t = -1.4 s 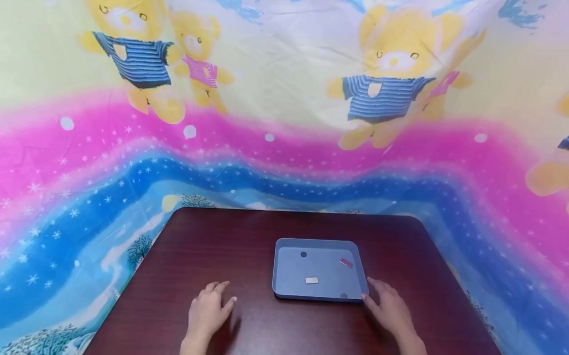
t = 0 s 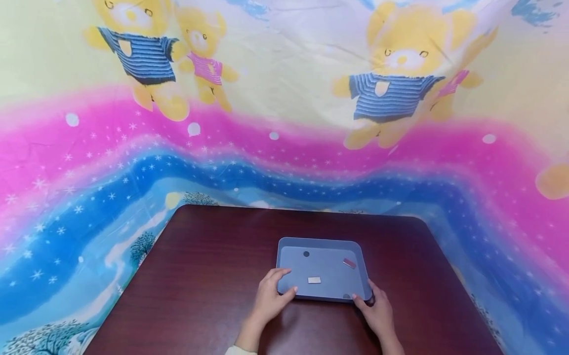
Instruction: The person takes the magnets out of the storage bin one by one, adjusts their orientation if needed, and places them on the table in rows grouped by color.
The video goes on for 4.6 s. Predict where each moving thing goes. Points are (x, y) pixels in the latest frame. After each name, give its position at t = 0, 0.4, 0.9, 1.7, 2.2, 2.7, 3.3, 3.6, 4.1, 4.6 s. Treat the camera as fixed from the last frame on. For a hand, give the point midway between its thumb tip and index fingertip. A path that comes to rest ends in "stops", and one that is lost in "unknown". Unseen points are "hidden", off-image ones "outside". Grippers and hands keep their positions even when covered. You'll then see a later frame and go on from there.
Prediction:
left hand: (297, 280) (303, 274) (311, 275) (315, 281) (316, 281) (317, 284) (315, 285) (316, 282) (316, 284) (318, 287)

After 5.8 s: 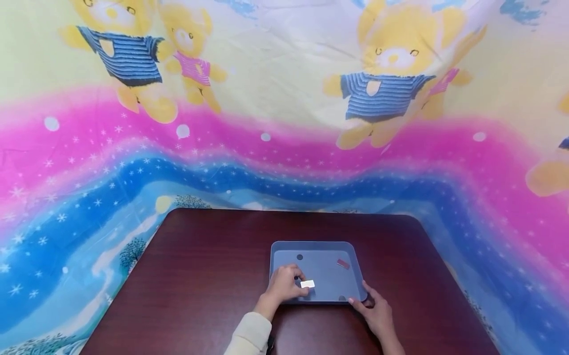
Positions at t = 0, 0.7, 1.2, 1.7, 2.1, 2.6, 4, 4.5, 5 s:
pink rectangular magnet: (308, 284) (280, 274) (258, 267) (258, 259) stops
left hand: (309, 288) (281, 277) (260, 270) (259, 265) (257, 267) (256, 262) (298, 258) (319, 263) (327, 268)

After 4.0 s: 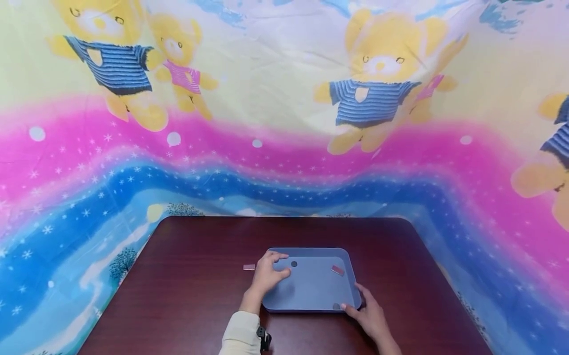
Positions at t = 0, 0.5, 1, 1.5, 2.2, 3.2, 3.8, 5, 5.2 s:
pink rectangular magnet: (338, 270) (338, 270) (338, 270) (338, 270) (338, 270) (342, 277) (343, 278) (336, 285) (333, 288)
left hand: (292, 264) (313, 268) (321, 273) (329, 276) (341, 278) (345, 279) (345, 280) (339, 288) (336, 292)

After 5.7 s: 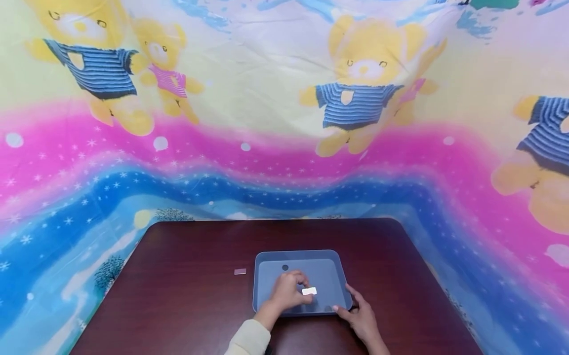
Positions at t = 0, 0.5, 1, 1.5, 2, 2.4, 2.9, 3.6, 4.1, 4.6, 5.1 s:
pink rectangular magnet: (309, 291) (290, 289) (269, 287) (251, 286) (230, 283) (220, 283) (211, 283) (205, 279) (204, 276) stops
left hand: (313, 295) (295, 293) (273, 290) (255, 288) (233, 286) (223, 285) (214, 285) (208, 283) (204, 278) stops

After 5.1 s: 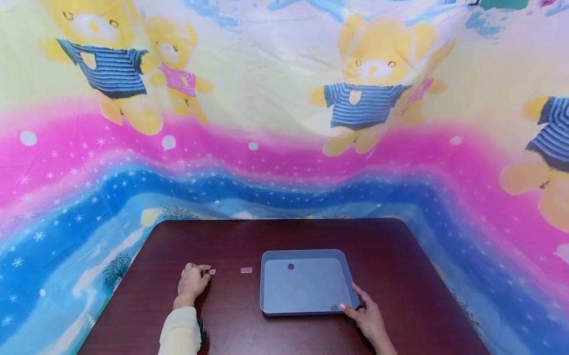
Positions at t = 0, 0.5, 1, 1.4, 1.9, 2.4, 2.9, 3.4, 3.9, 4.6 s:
left hand: (210, 272) (223, 275) (245, 275) (270, 280) (285, 277) (295, 272) (293, 267) (296, 268) (296, 272) (296, 275)

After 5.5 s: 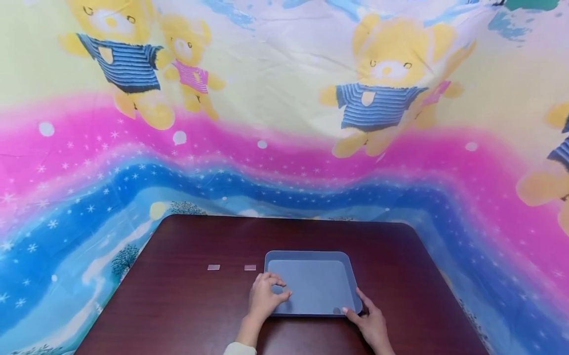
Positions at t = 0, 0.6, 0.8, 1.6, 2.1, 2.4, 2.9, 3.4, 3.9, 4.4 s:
dark round magnet: (286, 289) (261, 295) (254, 296) (247, 306) stops
left hand: (290, 292) (267, 296) (259, 297) (252, 308) (250, 309) (251, 308) (276, 296) (300, 287) (327, 297) (337, 305)

